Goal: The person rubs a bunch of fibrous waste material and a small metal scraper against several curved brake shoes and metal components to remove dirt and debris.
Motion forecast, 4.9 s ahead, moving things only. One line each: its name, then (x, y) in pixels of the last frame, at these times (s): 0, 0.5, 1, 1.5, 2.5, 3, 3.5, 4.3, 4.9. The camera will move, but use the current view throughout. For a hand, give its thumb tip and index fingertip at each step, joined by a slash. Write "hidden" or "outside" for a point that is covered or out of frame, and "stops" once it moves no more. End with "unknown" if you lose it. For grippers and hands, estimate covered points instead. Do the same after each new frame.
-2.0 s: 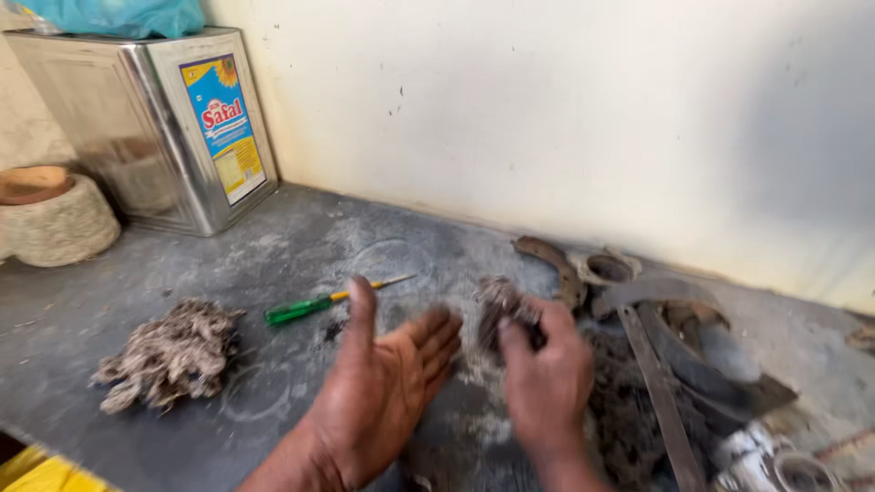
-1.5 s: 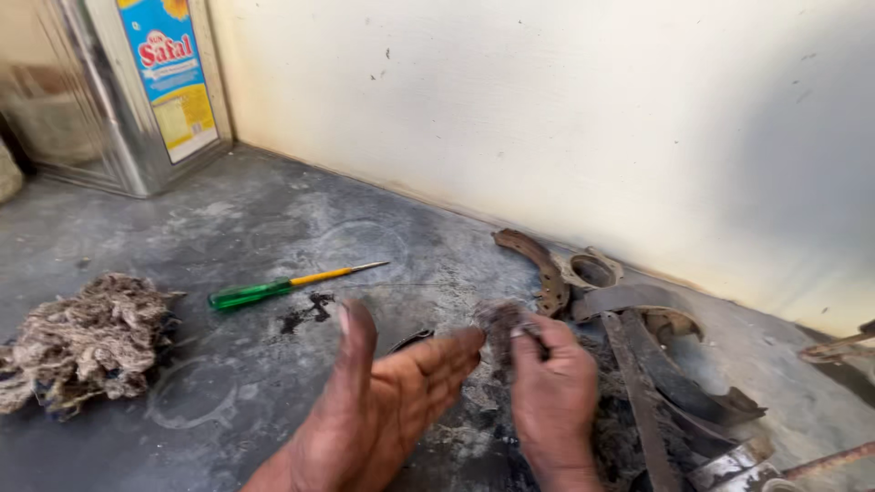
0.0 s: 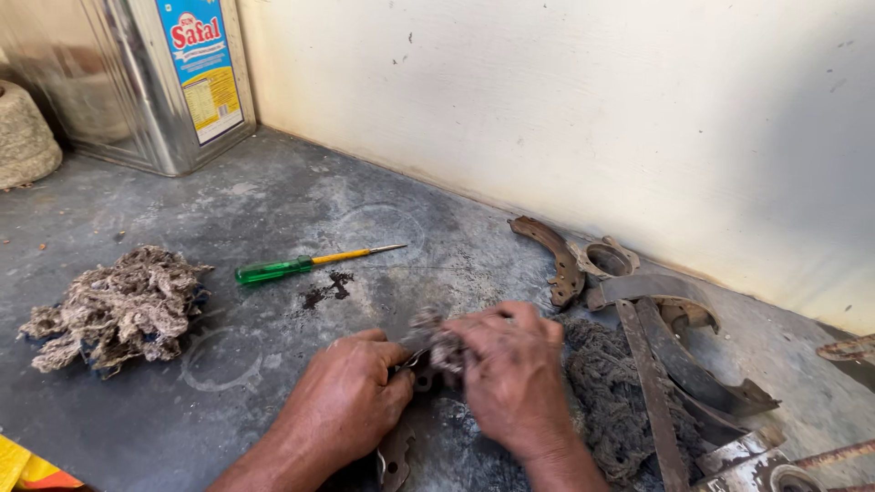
small wad of cotton waste: (443, 347) (564, 317) (480, 357) (453, 354) (469, 381) (435, 405) (473, 329) (417, 317) (554, 318)
dark curved brake shoe: (403, 403) (420, 364) (418, 373) (412, 385) (414, 377) (415, 359) (427, 360) (422, 401) (394, 302)
left hand: (407, 381)/(408, 368) (413, 373)/(411, 352) (412, 367)/(416, 342) (422, 337)/(395, 362) (420, 332)/(396, 352) (419, 330)/(395, 355) (416, 371)/(422, 333) (424, 365)/(419, 355) (382, 314)/(381, 299)
right hand: (459, 343)/(444, 323) (571, 332)/(572, 313) (492, 368)/(481, 344) (455, 353)/(456, 335) (472, 367)/(461, 363) (441, 392)/(432, 372) (482, 345)/(485, 314) (437, 349)/(418, 320) (576, 338)/(580, 313)

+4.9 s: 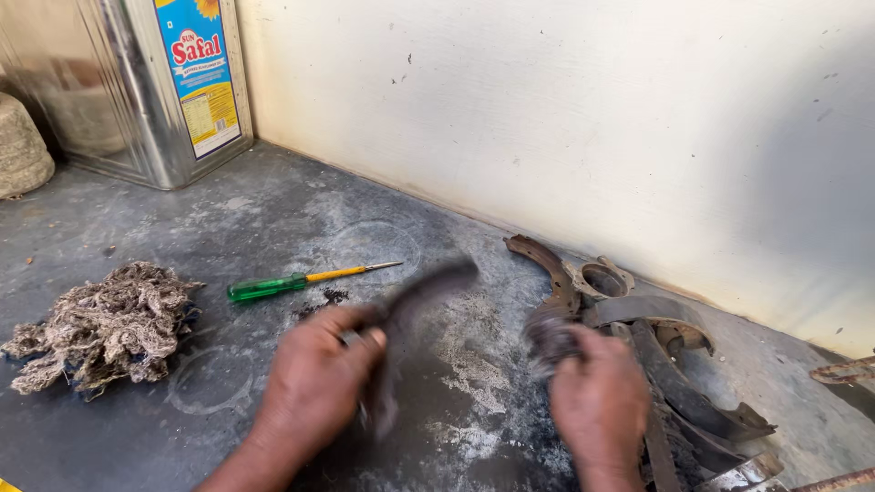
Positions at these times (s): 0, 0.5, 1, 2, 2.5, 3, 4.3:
small wad of cotton waste: (550, 339) (492, 278) (467, 330) (516, 388) (484, 381) (445, 403) (594, 420)
dark curved brake shoe: (394, 321) (354, 278) (343, 273) (432, 394) (433, 397) (464, 388) (500, 398)
left hand: (382, 333)/(381, 317) (332, 302)/(346, 288) (323, 296)/(335, 282) (417, 396)/(429, 382) (430, 395)/(445, 370) (441, 368)/(431, 381) (456, 373)/(482, 357)
right hand: (571, 360)/(575, 335) (487, 291)/(490, 269) (471, 339)/(475, 313) (524, 415)/(516, 383) (506, 418)/(486, 390) (436, 429)/(442, 427) (610, 430)/(614, 400)

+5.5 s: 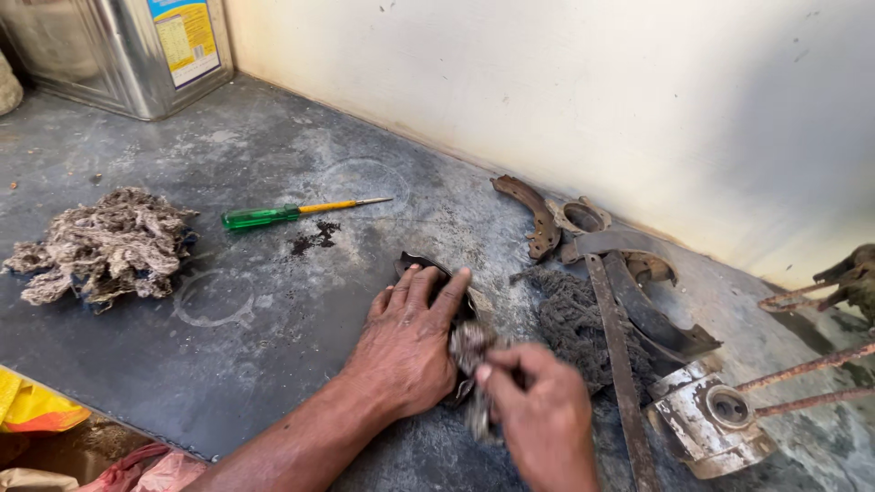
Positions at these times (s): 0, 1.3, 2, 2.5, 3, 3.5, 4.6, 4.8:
small wad of cotton waste: (474, 369) (448, 252) (460, 255) (449, 257) (465, 263) (460, 264) (483, 261) (460, 267)
dark curved brake shoe: (451, 314) (474, 314) (468, 344) (484, 350) stops
left hand: (458, 345)/(460, 266) (467, 338)/(454, 284) (470, 342)/(467, 287) (479, 351)/(476, 294) (481, 365)/(481, 314) stops
right hand: (485, 376)/(488, 375) (459, 254)/(451, 262) (446, 264)/(474, 254) (450, 257)/(457, 256) (465, 264)/(478, 275) (454, 261)/(477, 275) (492, 243)/(489, 269) (466, 255)/(478, 272)

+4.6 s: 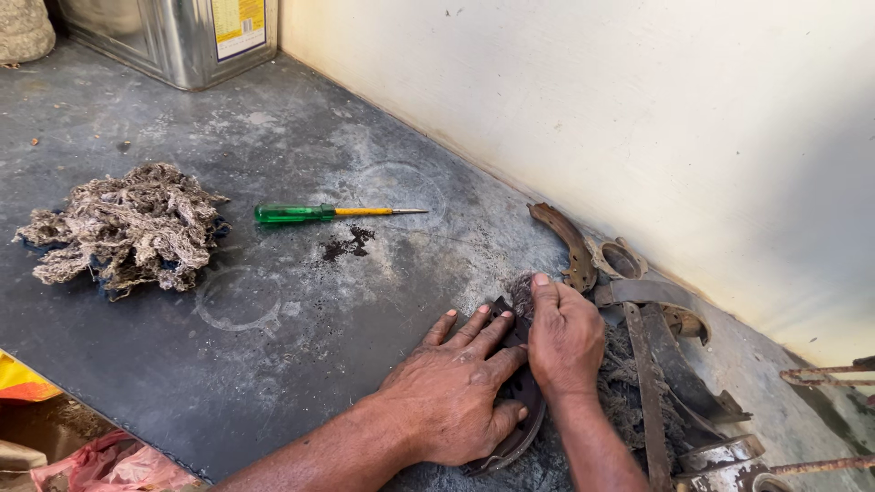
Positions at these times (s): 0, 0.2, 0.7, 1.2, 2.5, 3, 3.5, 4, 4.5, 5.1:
small wad of cotton waste: (522, 295) (496, 298) (499, 296) (534, 302) (606, 387) (588, 400) (585, 385) (539, 381) (571, 342) (495, 332)
dark curved brake shoe: (526, 390) (526, 397) (528, 395) (529, 378) (548, 355) (507, 365) (494, 343) (491, 352) (480, 351) (464, 369)
left hand: (516, 413)/(514, 352) (517, 418)/(519, 351) (515, 412)/(513, 344) (519, 413)/(517, 349) (580, 457)/(531, 397) (496, 350)/(503, 369) (488, 342)/(474, 340) (470, 479)/(469, 322) (461, 474)/(466, 324) (452, 466)/(466, 321)
right hand: (536, 279)/(525, 304) (506, 287)/(512, 305) (507, 284)/(514, 303) (561, 290)/(544, 285) (633, 388)/(610, 398) (629, 391)/(606, 386) (599, 383)/(589, 382) (536, 415)/(547, 401) (567, 361)/(581, 345) (512, 357)/(505, 336)

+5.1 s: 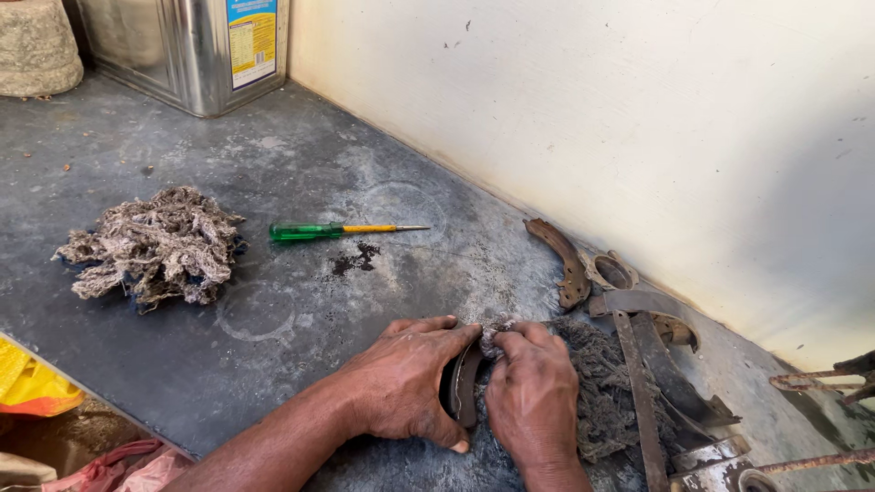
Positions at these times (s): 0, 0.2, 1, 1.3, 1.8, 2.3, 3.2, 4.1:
small wad of cotton waste: (495, 336) (488, 346) (517, 337) (555, 355) (500, 357) (515, 427) (553, 373) (469, 322)
dark curved brake shoe: (466, 369) (466, 370) (471, 369) (482, 352) (478, 364) (488, 351) (481, 348) (475, 356)
left hand: (456, 458)/(467, 325) (458, 458)/(469, 321) (463, 448)/(491, 341) (458, 444)/(491, 338) (470, 451)/(480, 324) (467, 462)/(476, 323) (486, 433)/(466, 332) (476, 381)/(461, 358)
right hand: (511, 359)/(504, 339) (507, 370)/(492, 351) (519, 368)/(516, 339) (567, 373)/(567, 352) (507, 387)/(498, 355) (528, 421)/(501, 422) (565, 370)/(559, 344) (497, 345)/(479, 321)

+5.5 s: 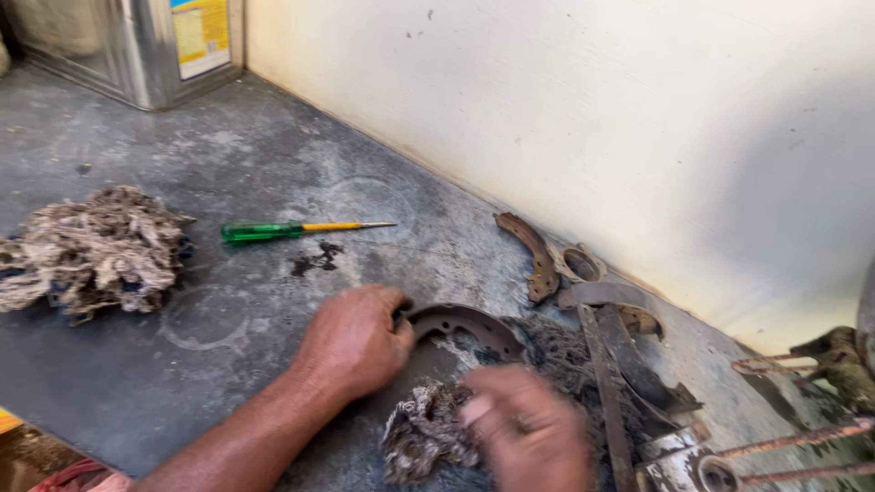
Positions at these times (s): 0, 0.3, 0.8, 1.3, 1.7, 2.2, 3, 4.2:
small wad of cotton waste: (429, 430) (429, 430) (429, 430) (556, 353) (591, 347) stops
dark curved brake shoe: (448, 320) (448, 324) (441, 300) (436, 314) (431, 300) (436, 306) (443, 303) (446, 299)
flat metal scraper blade: (608, 399) (593, 353) (564, 333) (573, 377) (464, 309) (455, 290) (452, 297) (465, 291)
left hand: (406, 326)/(401, 306) (410, 350)/(410, 299) (402, 335)/(412, 308) (396, 333)/(412, 315) (421, 299)/(405, 326) (422, 355)/(408, 329) (425, 356)/(414, 325) (429, 352)/(415, 327)
right hand: (469, 404)/(467, 389) (577, 375)/(610, 333) (547, 353)/(572, 301) (554, 383)/(559, 395) (476, 316)/(486, 320) (468, 303)/(472, 299) (457, 312)/(462, 316) (470, 300)/(475, 313)

